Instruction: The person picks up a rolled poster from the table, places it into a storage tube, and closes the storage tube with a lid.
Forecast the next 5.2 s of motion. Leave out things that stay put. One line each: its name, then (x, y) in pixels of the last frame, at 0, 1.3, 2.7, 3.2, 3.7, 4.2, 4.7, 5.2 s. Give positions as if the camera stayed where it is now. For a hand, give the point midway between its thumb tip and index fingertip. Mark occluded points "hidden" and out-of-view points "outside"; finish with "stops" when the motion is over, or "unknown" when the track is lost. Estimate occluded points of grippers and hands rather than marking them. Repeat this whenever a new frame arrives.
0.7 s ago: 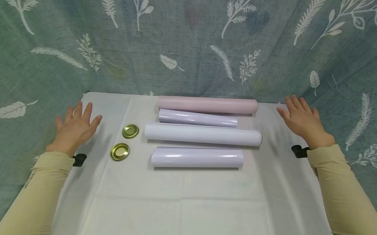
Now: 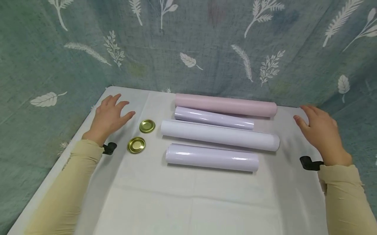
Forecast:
glossy pale lavender rolled poster: (212, 158) (214, 157) (204, 144) (199, 141) (192, 138) (170, 135) (164, 137) (155, 133)
left hand: (125, 107) (176, 147) (167, 132) (162, 127) (153, 117) (132, 110) (121, 113) (119, 112)
right hand: (292, 111) (260, 127) (240, 130) (239, 130) (235, 130) (234, 130) (229, 131) (223, 135)

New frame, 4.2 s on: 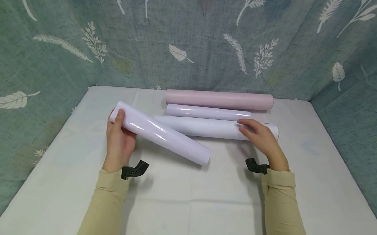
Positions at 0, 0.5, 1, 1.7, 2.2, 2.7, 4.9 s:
glossy pale lavender rolled poster: (161, 135) (154, 137) (145, 133) (145, 135) (148, 134) (146, 135) hidden
white storage tube: (217, 129) (215, 129) (215, 132) (215, 134) (216, 134) (218, 136) (239, 130)
left hand: (116, 109) (104, 112) (102, 112) (99, 111) (114, 111) (110, 110) unknown
right hand: (231, 125) (225, 127) (219, 132) (215, 135) (214, 135) (215, 136) (232, 132)

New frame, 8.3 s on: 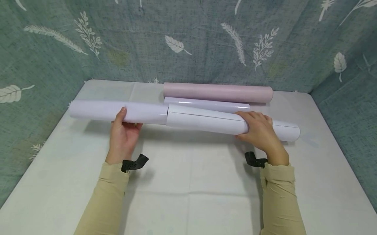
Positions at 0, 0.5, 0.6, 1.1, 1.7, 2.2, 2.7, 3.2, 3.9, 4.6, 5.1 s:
glossy pale lavender rolled poster: (120, 112) (117, 111) (117, 111) (114, 108) (113, 108) (110, 106) (113, 108) (115, 110) (121, 112) (123, 114) (126, 117)
left hand: (119, 107) (118, 107) (118, 106) (123, 105) (129, 106) (131, 106) (130, 106) (137, 109) (144, 111) (134, 111) (133, 112)
right hand: (228, 125) (228, 125) (228, 125) (227, 125) (227, 125) (226, 125) (226, 126) (225, 126) (211, 124) stops

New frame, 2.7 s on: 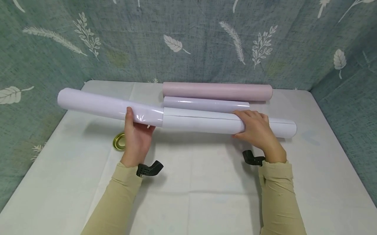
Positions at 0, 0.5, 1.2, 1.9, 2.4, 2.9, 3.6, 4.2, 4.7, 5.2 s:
glossy pale lavender rolled poster: (112, 108) (114, 110) (120, 112) (122, 114) (125, 117) (127, 116) (132, 115) (132, 115) stops
left hand: (129, 106) (136, 109) (143, 111) (133, 111) (132, 112) (137, 112) (145, 113) (140, 112) (133, 111) (137, 111)
right hand: (225, 125) (224, 125) (210, 123) stops

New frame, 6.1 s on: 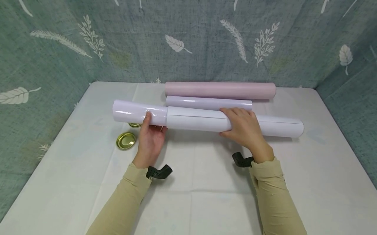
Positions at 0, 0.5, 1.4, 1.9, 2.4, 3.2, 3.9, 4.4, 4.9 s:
glossy pale lavender rolled poster: (140, 114) (141, 114) (141, 116) (143, 116) (145, 116) (147, 117) (151, 117) stops
left hand: (145, 111) (146, 112) (135, 110) (136, 110) (140, 111) (143, 111) (149, 113) (137, 111) (135, 111)

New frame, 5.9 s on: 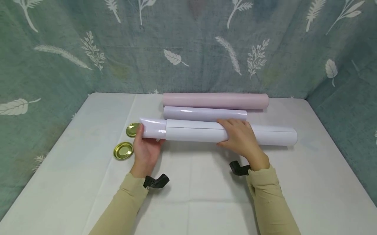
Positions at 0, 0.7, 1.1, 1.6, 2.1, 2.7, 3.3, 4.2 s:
glossy pale lavender rolled poster: (153, 129) (158, 128) (161, 129) (162, 128) (164, 127) hidden hidden hidden
left hand: (139, 122) (146, 123) (151, 123) (155, 124) (159, 125) (160, 126) (161, 127) (157, 126)

